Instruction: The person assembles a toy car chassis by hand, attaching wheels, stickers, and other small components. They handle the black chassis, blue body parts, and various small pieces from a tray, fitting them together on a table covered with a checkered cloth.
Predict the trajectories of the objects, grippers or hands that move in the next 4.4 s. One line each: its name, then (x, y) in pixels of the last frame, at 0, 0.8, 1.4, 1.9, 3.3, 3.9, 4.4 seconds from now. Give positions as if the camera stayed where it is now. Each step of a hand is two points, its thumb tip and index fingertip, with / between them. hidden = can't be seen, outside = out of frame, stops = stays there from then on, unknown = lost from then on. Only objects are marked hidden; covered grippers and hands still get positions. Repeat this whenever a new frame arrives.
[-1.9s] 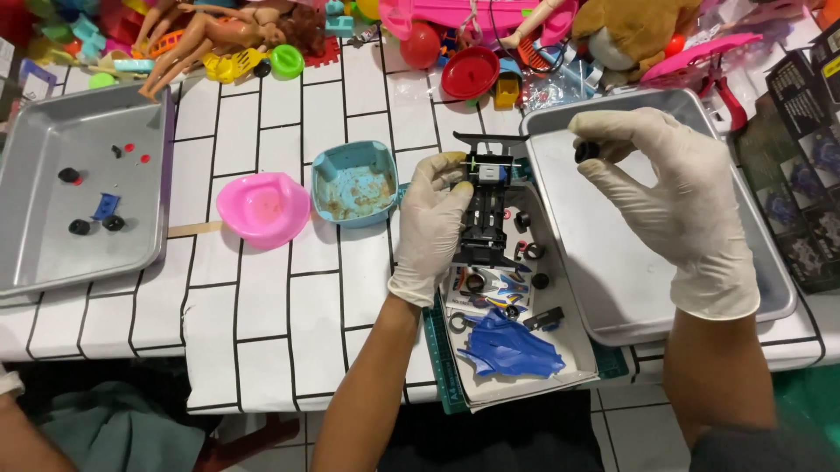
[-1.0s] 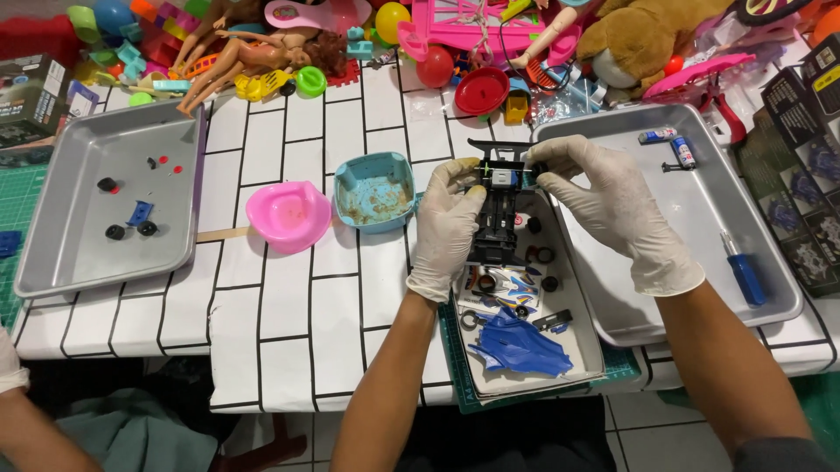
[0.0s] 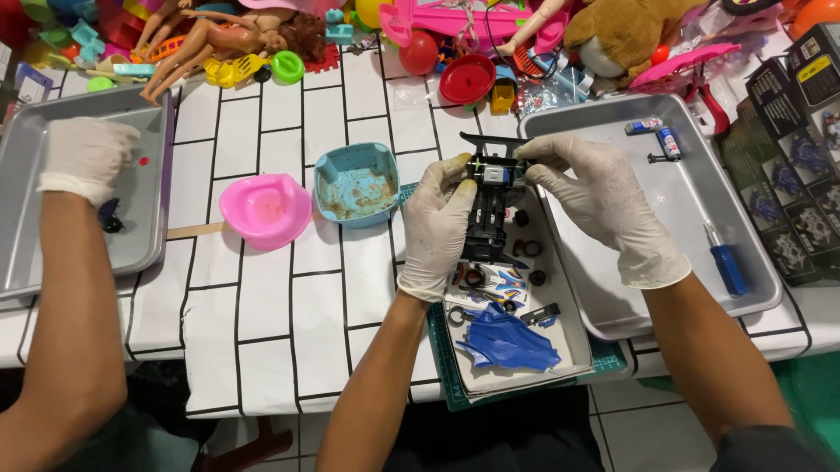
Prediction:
black toy car chassis: (490, 197) (487, 197) (489, 197) (492, 197) (488, 181) (490, 143) (485, 151)
small black wheel: (529, 167) (521, 168) (525, 166) (526, 170) (554, 204) (594, 167) (537, 201)
left hand: (473, 181)/(466, 159) (470, 179)/(461, 157) (471, 181)/(465, 159) (475, 180)/(467, 157) (443, 168)/(431, 139) (462, 179)/(438, 146) (491, 198)/(482, 160)
right hand: (526, 166)/(521, 149) (517, 169)/(514, 145) (519, 166)/(518, 144) (517, 166)/(524, 139) (561, 209)/(548, 200) (595, 184)/(594, 154) (535, 216)/(526, 188)

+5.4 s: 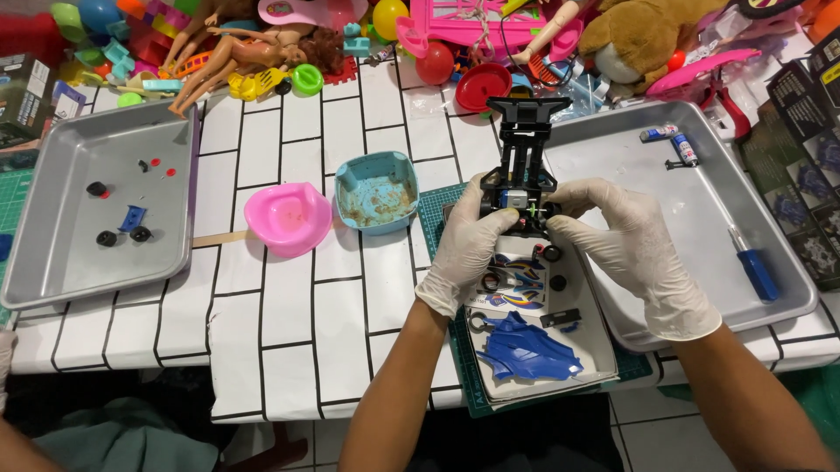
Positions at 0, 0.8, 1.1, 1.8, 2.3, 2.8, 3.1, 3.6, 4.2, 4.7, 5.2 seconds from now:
black toy car chassis: (522, 165) (523, 166) (522, 167) (527, 168) (516, 164) (519, 164) (451, 139) (476, 152) (495, 154) (531, 104) (521, 127)
small black wheel: (551, 210) (553, 210) (552, 211) (551, 215) (546, 212) (548, 213) (538, 246) (531, 210) (534, 193) (585, 145) (571, 167)
left hand: (519, 212)/(513, 177) (521, 200)/(513, 179) (519, 198)/(511, 182) (522, 200)/(517, 185) (513, 196)/(507, 181) (517, 197)/(511, 181) (466, 176)/(453, 162) (484, 183)/(469, 169) (506, 185)/(498, 177) (536, 140)/(531, 111) (530, 162)/(523, 145)
right hand: (543, 223)/(549, 198) (539, 219)/(550, 198) (541, 217)/(550, 200) (541, 221)/(547, 204) (533, 222)/(540, 198) (544, 214)/(546, 202) (547, 260)/(544, 240) (533, 232)/(526, 200) (539, 208)/(547, 192) (592, 160)/(604, 120) (575, 176)/(583, 149)

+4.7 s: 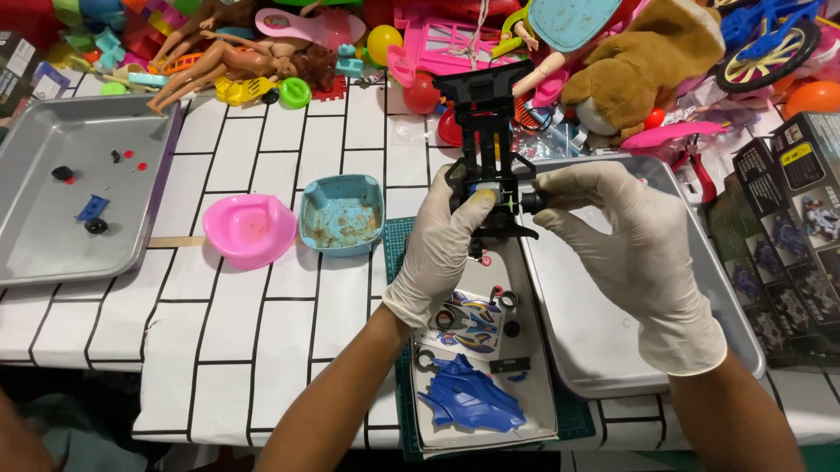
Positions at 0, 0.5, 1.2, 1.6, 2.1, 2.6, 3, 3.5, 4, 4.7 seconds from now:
black toy car chassis: (488, 155) (480, 175) (478, 179) (469, 200) (474, 222) (473, 222) (401, 190) (398, 183) (445, 192) (529, 250)
small black wheel: (533, 202) (524, 220) (522, 219) (523, 207) (530, 204) (525, 204) (444, 162) (425, 162) (463, 161) (507, 200)
small black wheel: (508, 300) (508, 300) (508, 300) (508, 300) (508, 300) (508, 300) (508, 300) (500, 296) (537, 210) (590, 190)
left hand: (489, 191)/(490, 160) (483, 210)/(482, 191) (485, 211)/(483, 197) (505, 225)/(486, 192) (509, 230)/(517, 220) (507, 226)/(505, 260) (439, 184)/(444, 185) (432, 184)/(426, 228) (477, 243)/(485, 211) (455, 192)/(474, 167)
right hand: (539, 217)/(551, 180) (528, 229)/(535, 204) (525, 228)/(533, 208) (508, 250)/(525, 191) (513, 268)/(527, 188) (511, 270)/(527, 183) (512, 245)/(519, 206) (508, 305)/(507, 296) (548, 218)/(527, 193) (598, 188)/(577, 176)

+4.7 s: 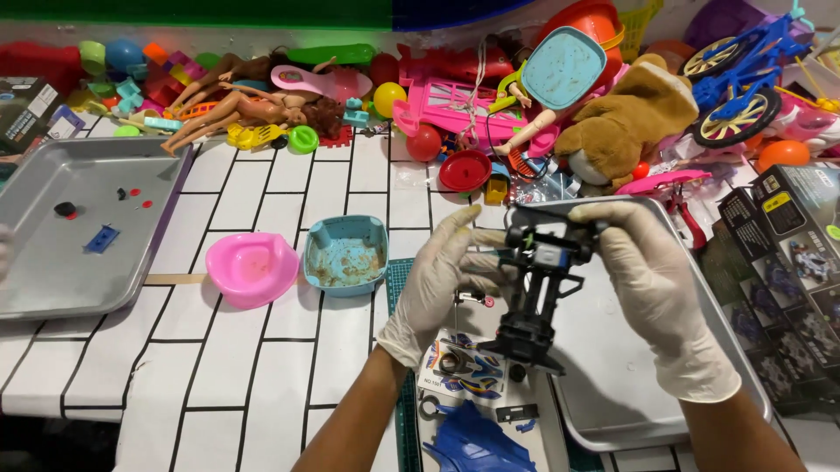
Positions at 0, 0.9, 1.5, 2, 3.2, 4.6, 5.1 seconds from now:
black toy car chassis: (538, 288) (501, 290) (499, 292) (501, 293) (513, 295) (536, 269) (535, 270)
small black wheel: (516, 239) (469, 257) (469, 255) (471, 259) (480, 261) (503, 232) (504, 231)
small black wheel: (597, 229) (539, 258) (537, 261) (539, 264) (546, 259) (575, 231) (567, 236)
left hand: (466, 229)/(482, 207) (508, 248)/(496, 231) (506, 249)/(496, 236) (513, 260)/(500, 244) (525, 266)/(511, 242) (530, 279)/(534, 273) (526, 282)/(525, 284)
right hand: (605, 228)/(583, 217) (537, 273)/(543, 242) (537, 274)/(545, 244) (540, 272)/(547, 242) (552, 274)/(557, 243) (575, 242)/(572, 221) (575, 232)/(579, 193)

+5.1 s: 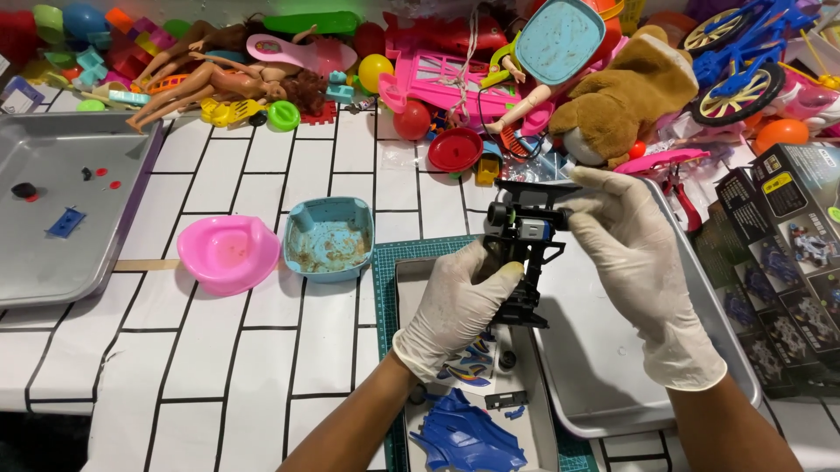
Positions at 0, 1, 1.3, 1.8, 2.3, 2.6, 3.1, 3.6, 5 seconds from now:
black toy car chassis: (528, 254) (505, 209) (582, 284) (491, 253) (417, 245) (422, 248) (421, 247) (414, 241) (370, 220)
small black wheel: (496, 214) (454, 210) (581, 353) (507, 304) (443, 282) (440, 291) (435, 291) (428, 285) (398, 261)
small black wheel: (563, 219) (498, 150) (557, 308) hidden hidden hidden hidden hidden hidden
shallow cardboard parts box: (474, 370) (474, 370) (474, 370) (474, 370) (474, 370) (474, 370) (474, 364) (437, 372) (441, 364)
left hand: (518, 267)/(518, 270) (507, 278)/(489, 206) (514, 306)/(562, 278) (491, 232)/(503, 216) (408, 222)/(424, 211) (409, 228)/(401, 202) (411, 232)/(416, 212) (402, 226)/(406, 204) (348, 206)/(344, 181)
right hand: (571, 215)/(576, 173) (563, 227)/(562, 191) (598, 206)/(600, 161) (568, 226)/(569, 173) (510, 297)/(497, 281) (512, 298)/(492, 271) (494, 296)/(484, 278) (479, 308)/(472, 288) (662, 458)/(634, 436)

